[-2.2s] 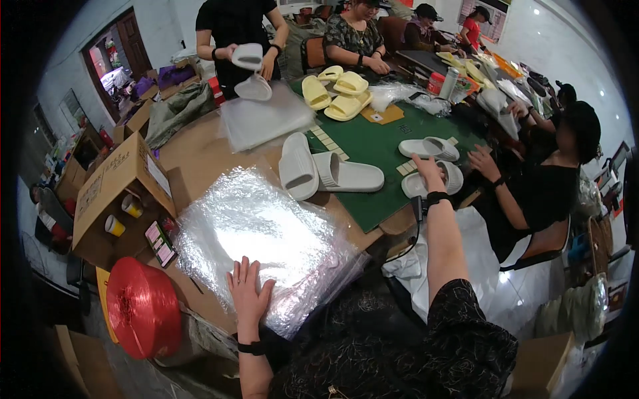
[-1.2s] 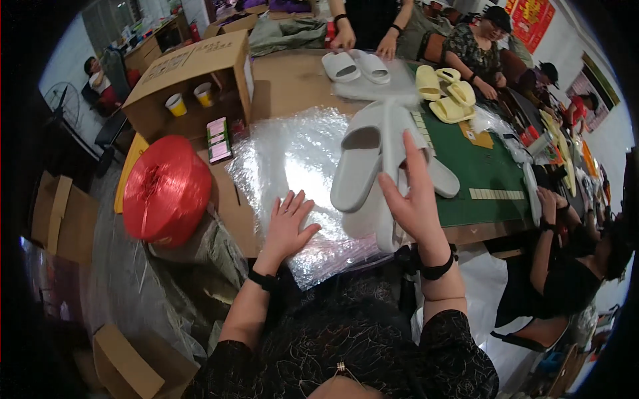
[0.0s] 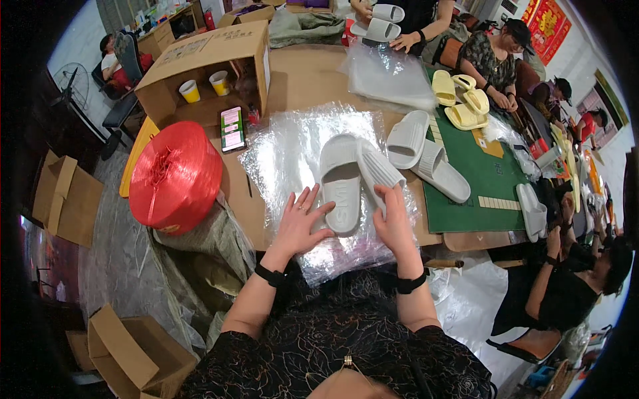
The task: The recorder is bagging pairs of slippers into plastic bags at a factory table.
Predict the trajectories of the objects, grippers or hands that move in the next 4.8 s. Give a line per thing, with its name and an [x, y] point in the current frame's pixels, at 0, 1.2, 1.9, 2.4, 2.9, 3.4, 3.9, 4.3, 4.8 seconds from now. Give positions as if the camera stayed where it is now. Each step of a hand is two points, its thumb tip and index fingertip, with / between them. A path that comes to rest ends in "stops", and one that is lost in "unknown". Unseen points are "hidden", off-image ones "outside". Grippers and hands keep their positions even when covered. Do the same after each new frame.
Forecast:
pair of light gray slippers: [359, 180] [356, 179] [359, 193] [357, 180] [365, 185] [431, 227] [432, 232] [395, 246] [364, 234]
left hand: [332, 233]/[333, 204] [330, 238]/[332, 205] [324, 244]/[320, 209] [324, 234]/[317, 197] [328, 242]/[322, 203] [333, 236]/[327, 201] [333, 234]/[335, 213] [338, 205]/[338, 195] [359, 237]/[369, 220]
right hand: [382, 210]/[378, 190] [352, 177]/[369, 173] [354, 187]/[367, 185] [354, 175]/[368, 173] [367, 178]/[376, 182] [437, 233]/[440, 221] [439, 237]/[443, 228] [408, 262]/[411, 242] [371, 236]/[378, 230]

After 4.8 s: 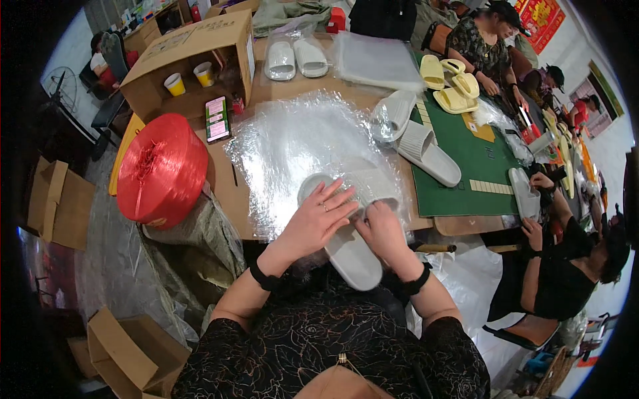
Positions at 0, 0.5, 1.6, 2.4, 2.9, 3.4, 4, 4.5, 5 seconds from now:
pair of light gray slippers: [351, 219] [324, 150] [321, 164] [321, 164] [321, 166] [325, 157] [351, 149] [209, 260] [206, 281]
clear plastic bag: [324, 170] [326, 167] [324, 177] [320, 166] [320, 164] [325, 158] [350, 150] [212, 259] [209, 282]
left hand: [346, 222]/[356, 204] [318, 221]/[330, 206] [272, 238]/[278, 234] [267, 200]/[268, 203] [285, 192]/[264, 179] [304, 192]/[299, 175] [318, 218]/[315, 192] [199, 305]/[203, 293] [196, 298]/[199, 292]
right hand: [360, 222]/[367, 215] [318, 153]/[332, 143] [389, 218]/[387, 215] [368, 199]/[373, 187] [344, 206]/[348, 192] [347, 206]/[381, 176] [352, 205]/[365, 186] [323, 239]/[319, 212] [341, 213]/[340, 205]

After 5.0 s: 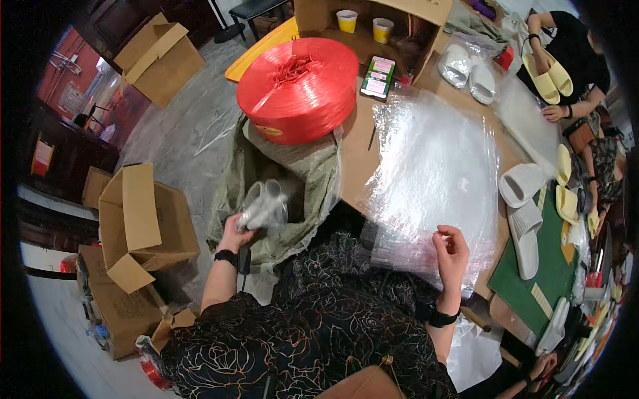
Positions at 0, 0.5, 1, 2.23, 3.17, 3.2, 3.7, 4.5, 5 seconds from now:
pair of light gray slippers: [264, 206] [261, 189] hidden hidden [282, 218] stops
pair of light gray slippers: [523, 209] [523, 209] [523, 209] [478, 218] [465, 202] [467, 203] [451, 214] [495, 265] [488, 269]
clear plastic bag: [264, 208] [261, 189] hidden hidden [282, 218] stops
left hand: [243, 214]/[250, 211] [264, 191]/[266, 193] [247, 166]/[240, 162] [411, 218]/[420, 191] [417, 222]/[423, 193] [418, 222]/[423, 192] [409, 220]/[421, 197] [429, 211]/[442, 179] [422, 212]/[424, 202]
right hand: [437, 236]/[441, 230] [450, 242]/[452, 240] [498, 236]/[512, 233] [463, 248]/[468, 229] [476, 204]/[478, 200] [479, 207]/[481, 203] [461, 229]/[471, 221] [498, 276]/[502, 273] [490, 283]/[495, 277]

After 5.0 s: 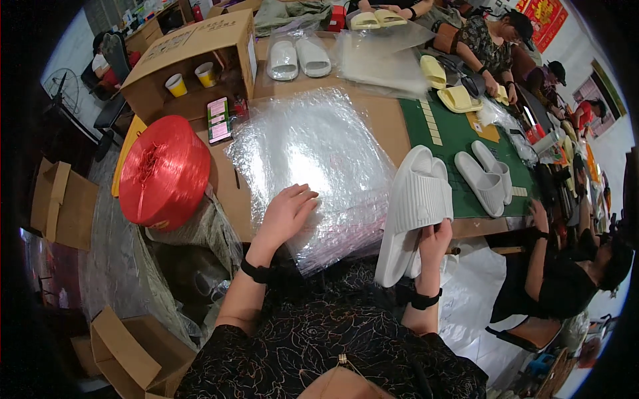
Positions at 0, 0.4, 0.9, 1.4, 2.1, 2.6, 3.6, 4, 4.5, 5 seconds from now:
pair of light gray slippers: [416, 207] [378, 218] [381, 220] [380, 222] [353, 200] [324, 149] [334, 150] [338, 144] [323, 157] [322, 160]
clear plastic bag: [318, 175] [314, 162] [316, 160] [315, 161] [327, 170] [325, 160] [336, 165] [343, 162] [332, 175] [332, 175]
left hand: [315, 205]/[315, 196] [309, 185]/[312, 181] [311, 185]/[314, 176] [321, 198]/[331, 178] [336, 223]/[357, 205] [327, 234]/[356, 219] [305, 206]/[275, 168] [302, 225]/[292, 189] [275, 206]/[269, 194] [278, 207]/[272, 202]
right hand: [427, 217]/[428, 209] [389, 236]/[391, 218] [392, 236]/[395, 230] [386, 238]/[392, 234] [357, 213]/[364, 209] [328, 155]/[336, 151] [343, 151]/[351, 147] [346, 141]/[355, 141] [324, 205]/[333, 175] [383, 192]/[381, 195]

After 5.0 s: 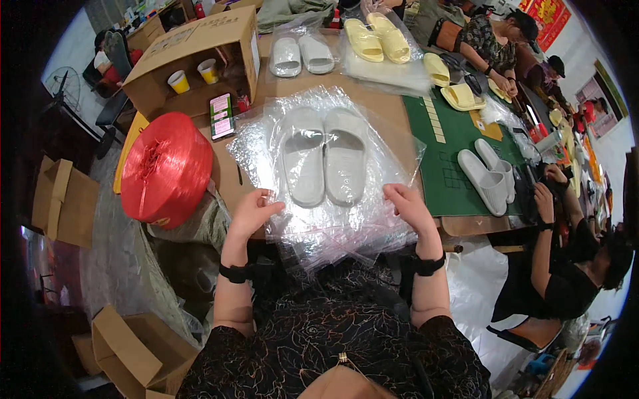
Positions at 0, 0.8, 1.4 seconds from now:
right hand: [385, 190]/[384, 192] [391, 189]/[388, 185] [398, 185]/[402, 176]

